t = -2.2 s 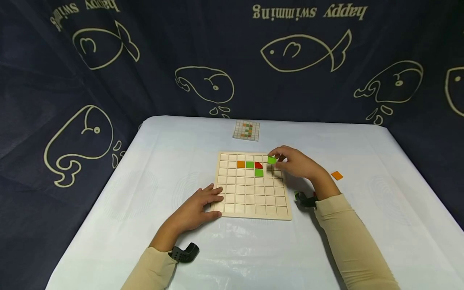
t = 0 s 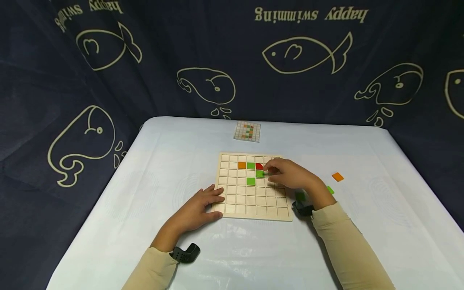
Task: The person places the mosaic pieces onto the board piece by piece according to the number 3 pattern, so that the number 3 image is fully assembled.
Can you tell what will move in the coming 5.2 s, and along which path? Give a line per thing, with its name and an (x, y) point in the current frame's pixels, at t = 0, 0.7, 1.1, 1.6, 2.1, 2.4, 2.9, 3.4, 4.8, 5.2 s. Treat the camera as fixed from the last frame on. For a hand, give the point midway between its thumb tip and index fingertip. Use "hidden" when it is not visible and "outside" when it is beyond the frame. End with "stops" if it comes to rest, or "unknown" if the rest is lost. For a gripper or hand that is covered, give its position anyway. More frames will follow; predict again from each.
orange square tile: (313, 179) (313, 179) (313, 179) (314, 179) (313, 179) (314, 178) (312, 177) (312, 178) (274, 174) (264, 179)
right hand: (267, 175) (308, 174) (316, 179) (315, 181) (314, 181) (315, 181) (314, 179) (313, 180) (276, 176) (265, 180)

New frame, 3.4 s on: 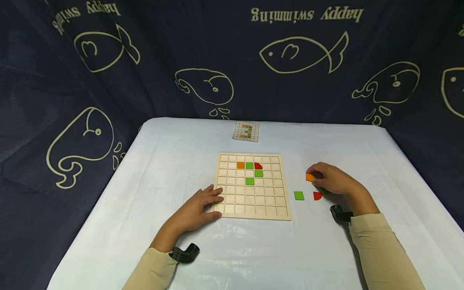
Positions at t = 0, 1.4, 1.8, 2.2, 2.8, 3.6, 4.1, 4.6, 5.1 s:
orange square tile: (310, 177) (273, 174) (262, 179) (260, 181) stops
right hand: (311, 179) (274, 175) (263, 180) (260, 181) (260, 183) (300, 172) (330, 173) (334, 176) (338, 178)

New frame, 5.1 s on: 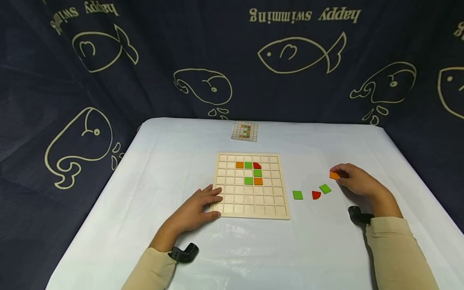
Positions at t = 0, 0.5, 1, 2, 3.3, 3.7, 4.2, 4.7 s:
orange square tile: (334, 175) (331, 174) (309, 171) (259, 177) (238, 198) stops
right hand: (336, 177) (333, 176) (312, 172) (260, 178) (238, 200) (237, 199) (241, 195) (262, 188)

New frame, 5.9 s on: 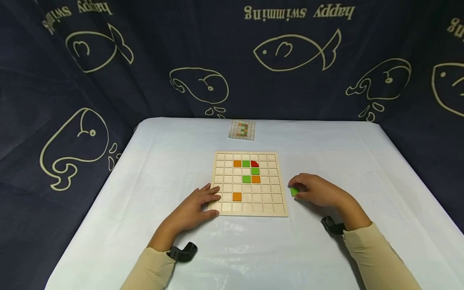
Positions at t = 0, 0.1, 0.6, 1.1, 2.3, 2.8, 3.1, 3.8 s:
green square tile: (294, 192) (295, 192) (295, 191) (287, 186) (257, 187) stops
right hand: (294, 193) (295, 193) (296, 193) (288, 188) (257, 188) (259, 188) (275, 182) (315, 180)

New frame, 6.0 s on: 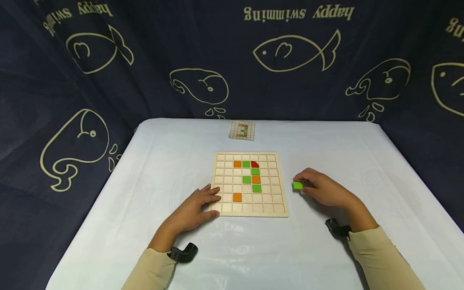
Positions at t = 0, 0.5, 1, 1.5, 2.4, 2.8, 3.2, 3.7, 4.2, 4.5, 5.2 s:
green square tile: (297, 185) (273, 185) (252, 192) (247, 196) stops
red quarter-circle tile: (315, 192) (315, 192) (315, 192) (315, 192) hidden hidden (315, 192) (316, 191) (315, 190) (310, 188) (280, 187)
right hand: (300, 187) (273, 187) (253, 193) (247, 198) (281, 187) (304, 185) (315, 192) (317, 194) (316, 192) (311, 190) (281, 189)

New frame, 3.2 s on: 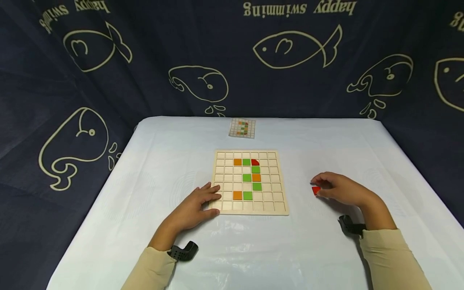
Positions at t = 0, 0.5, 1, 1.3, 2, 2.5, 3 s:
red quarter-circle tile: (316, 190) (316, 189) (315, 189) (311, 186) (281, 186) (262, 191) (257, 195)
right hand: (316, 190) (318, 192) (316, 191) (312, 189) (281, 187) (262, 193) (257, 196)

